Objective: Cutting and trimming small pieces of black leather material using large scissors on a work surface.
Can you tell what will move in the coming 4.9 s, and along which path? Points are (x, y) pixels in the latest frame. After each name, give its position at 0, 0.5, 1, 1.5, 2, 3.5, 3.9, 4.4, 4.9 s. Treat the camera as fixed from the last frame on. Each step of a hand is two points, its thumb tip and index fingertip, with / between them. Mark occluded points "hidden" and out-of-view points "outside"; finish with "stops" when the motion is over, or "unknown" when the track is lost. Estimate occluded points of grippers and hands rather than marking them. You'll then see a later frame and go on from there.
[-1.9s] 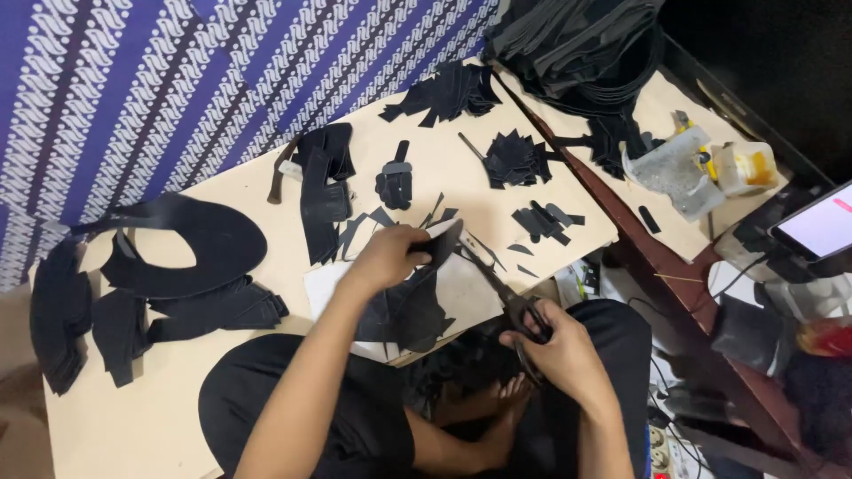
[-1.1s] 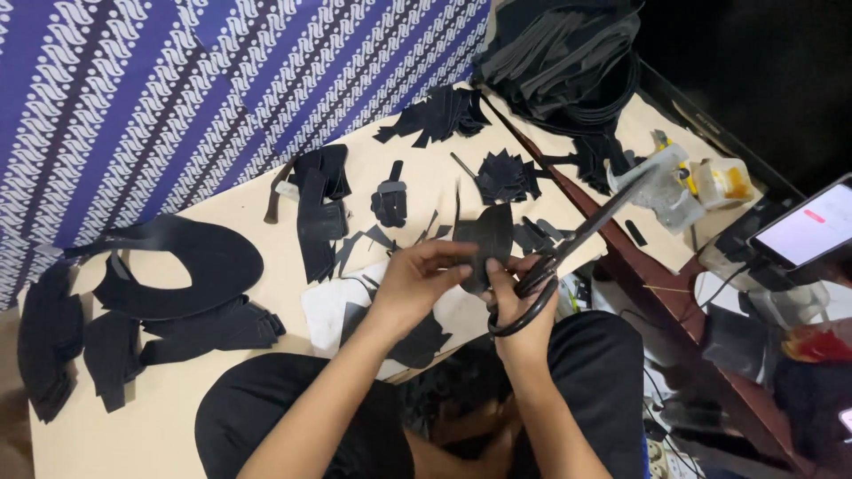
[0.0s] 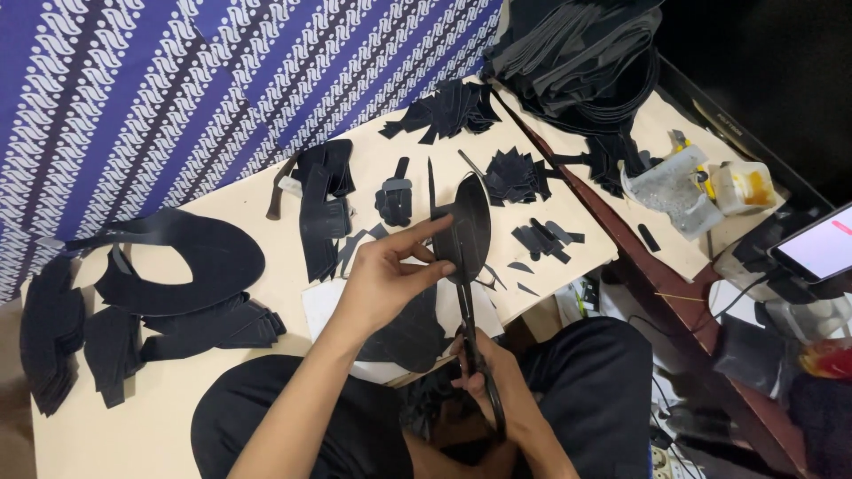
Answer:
black leather piece: (465, 226) (466, 229) (468, 228) (466, 231) (489, 249) (453, 232) (463, 250) (456, 259) (468, 266)
left hand: (448, 268)/(450, 220) (451, 268)/(450, 222) (453, 268)/(452, 221) (448, 258)/(444, 208) (472, 279)/(472, 228) (426, 239)/(431, 232) (451, 258)/(452, 268) (447, 256)/(438, 263) (463, 266)/(465, 287)
right hand: (479, 377)/(448, 355) (485, 382)/(452, 363) (476, 373)/(467, 377) (465, 363)/(472, 381) (489, 363)/(472, 370) (478, 369)/(449, 380) (491, 356)/(449, 361) (491, 356)/(445, 366) (489, 357)/(446, 343)

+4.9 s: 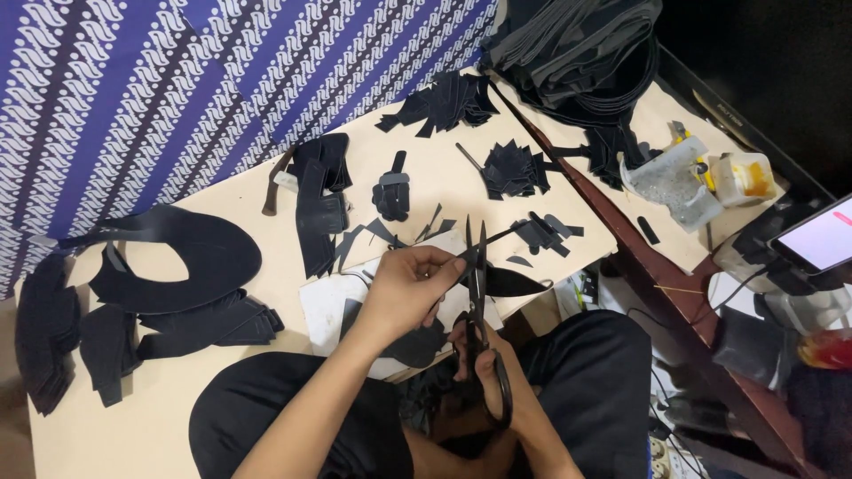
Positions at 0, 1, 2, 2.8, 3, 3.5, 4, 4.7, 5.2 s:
black leather piece: (466, 261) (470, 259) (432, 258) (438, 237) (442, 230) (446, 231) (455, 229) (455, 229) (478, 248)
left hand: (462, 261)/(463, 281) (467, 261)/(467, 276) (447, 260)/(448, 267) (443, 239)/(423, 236) (455, 257)/(447, 249) (458, 258)/(451, 242) (455, 256)/(454, 228) (457, 256)/(453, 221) (476, 273)/(478, 239)
right hand: (489, 351)/(445, 338) (493, 353)/(460, 350) (490, 360)/(471, 376) (483, 353)/(468, 378) (470, 359)/(466, 373) (481, 352)/(463, 364) (472, 348)/(473, 368) (464, 339)/(471, 369) (487, 344)/(477, 358)

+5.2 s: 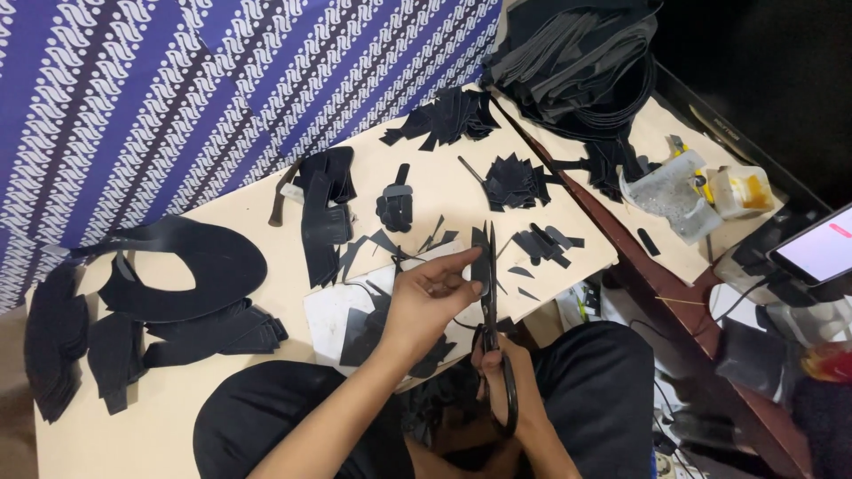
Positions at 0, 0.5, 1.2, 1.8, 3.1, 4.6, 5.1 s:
large black scissors: (490, 330) (484, 335) (481, 339) (479, 339) (510, 331) (537, 290) (581, 267)
black leather piece: (479, 259) (471, 274) (465, 270) (443, 270) (402, 236) hidden hidden
leaf-shaped black leather piece: (486, 310) (486, 310) (486, 310) (486, 310) (486, 310) (463, 339) (499, 263)
left hand: (477, 284)/(479, 250) (473, 276)/(462, 294) (464, 266)/(462, 278) (464, 263)/(462, 274) (407, 248)/(402, 246) (475, 339)/(484, 289) (445, 260)/(434, 243)
right hand: (488, 354)/(478, 369) (487, 361)/(458, 361) (488, 363)/(467, 381) (486, 367)/(467, 386) (516, 341)/(498, 374) (483, 337)/(495, 322) (511, 286)/(530, 280)

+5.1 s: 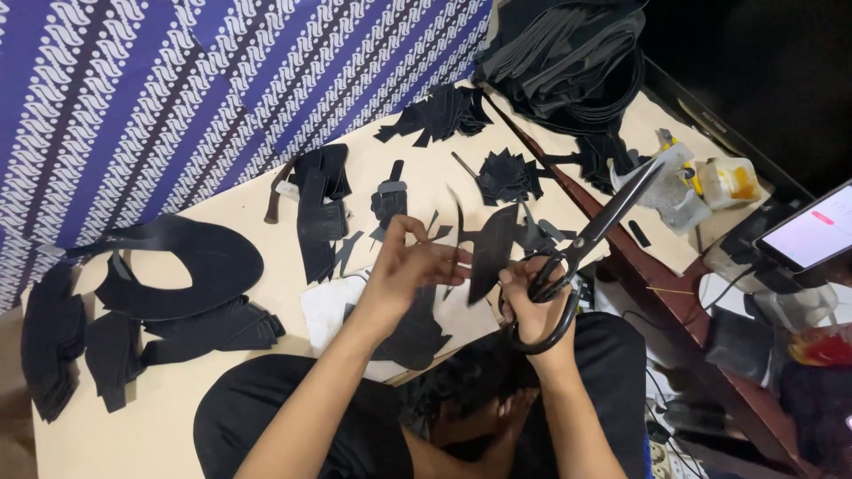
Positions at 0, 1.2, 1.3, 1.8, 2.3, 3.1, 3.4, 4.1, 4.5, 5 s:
large black scissors: (572, 255) (501, 317) (477, 328) (469, 323) (472, 328) (471, 331) (482, 326) stops
leaf-shaped black leather piece: (491, 253) (440, 212) (439, 213) (454, 218) (457, 222) (458, 226) (475, 240) (479, 251) (477, 256) (472, 256)
left hand: (438, 249)/(427, 233) (438, 249)/(433, 213) (435, 249)/(434, 214) (448, 260)/(446, 224) (451, 262)/(449, 226) (452, 255)/(446, 216) (466, 269)/(464, 228) (471, 260)/(451, 287) (471, 261)/(459, 285) (457, 252)/(463, 265)
right hand: (504, 276)/(523, 269) (504, 322)/(468, 314) (474, 349)/(449, 329) (465, 349)/(443, 344) (458, 343)/(459, 359) (457, 348)/(464, 371) (477, 347)/(468, 358) (479, 345)/(464, 363) (489, 338)/(463, 355) (488, 342)/(470, 371)

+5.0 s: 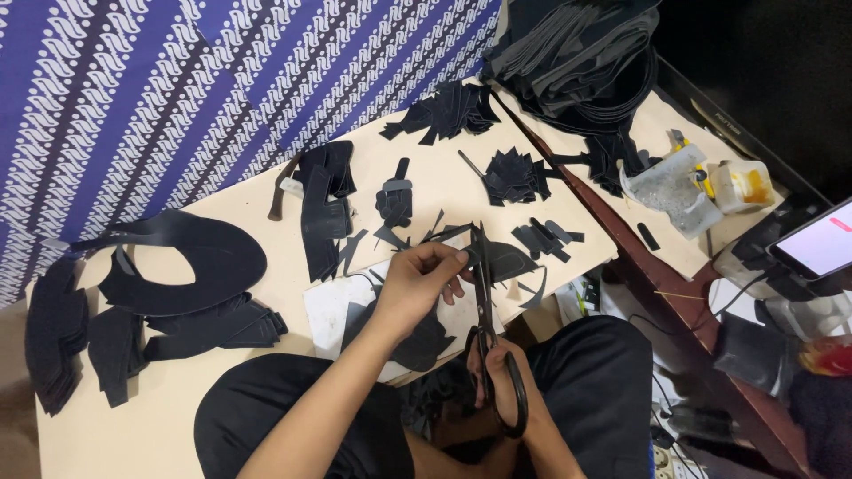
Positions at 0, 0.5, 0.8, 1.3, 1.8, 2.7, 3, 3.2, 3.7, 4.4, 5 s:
leaf-shaped black leather piece: (479, 259) (437, 253) (435, 251) (441, 239) (448, 238) (461, 241) (460, 240) (459, 243) (473, 256) (460, 275) (447, 270)
left hand: (464, 255)/(470, 268) (456, 250)/(460, 251) (453, 248)/(458, 254) (449, 239)/(442, 254) (457, 255)/(450, 240) (460, 256)/(457, 229) (461, 258)/(458, 229) (462, 261)/(457, 223) (472, 269)/(462, 221) (463, 257)/(462, 272) (458, 252)/(458, 263)
right hand: (494, 348)/(475, 375) (489, 350)/(473, 380) (482, 352)/(474, 381) (483, 352)/(475, 388) (471, 354)/(461, 376) (478, 351)/(472, 377) (472, 342)/(476, 380) (465, 344)/(472, 375) (487, 341)/(475, 366) (483, 353)/(463, 368) (484, 358)/(472, 381)

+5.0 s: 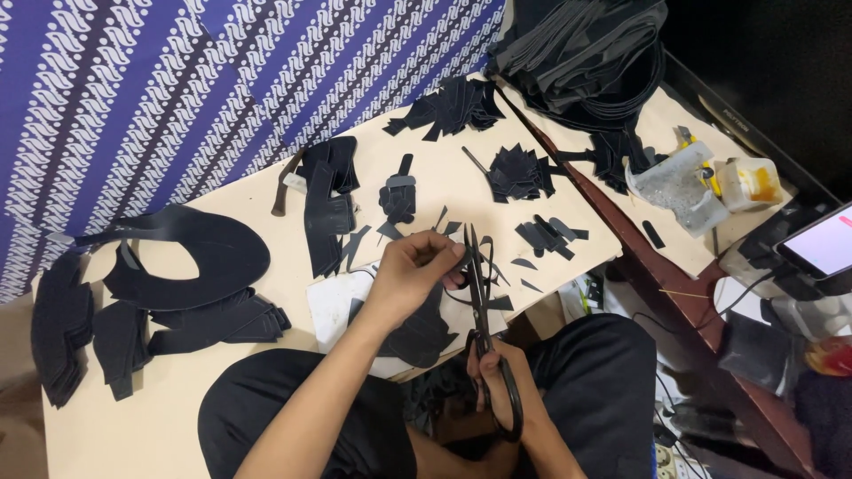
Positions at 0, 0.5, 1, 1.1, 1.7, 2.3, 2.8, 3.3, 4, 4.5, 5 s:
large black scissors: (483, 331) (482, 330) (482, 329) (481, 329) (500, 315) (495, 325) (499, 327) (478, 341) (482, 333) (495, 331) (482, 326)
leaf-shaped black leather piece: (450, 266) (441, 268) (435, 245) (436, 243) (392, 225) hidden hidden hidden hidden hidden hidden
pointed black leather scrap: hidden hidden hidden hidden (432, 270) (437, 274) (434, 247) (437, 233) (453, 254) (433, 231) (444, 237)
left hand: (461, 249)/(461, 259) (470, 265)/(466, 277) (458, 253)/(457, 262) (455, 249)/(449, 263) (404, 235)/(402, 240) (443, 268)/(403, 243) (444, 254)/(410, 274) (445, 247)/(440, 256) (466, 272)/(433, 275) (441, 234)/(443, 243) (457, 242)/(421, 271)
right hand: (487, 355)/(474, 378) (484, 355)/(464, 371) (490, 346)/(474, 373) (488, 346)/(473, 372) (502, 322)/(490, 361) (486, 334)/(490, 347) (485, 338)/(486, 355) (475, 362)/(455, 353) (475, 351)/(462, 351) (494, 359)/(476, 362) (482, 350)/(464, 352)

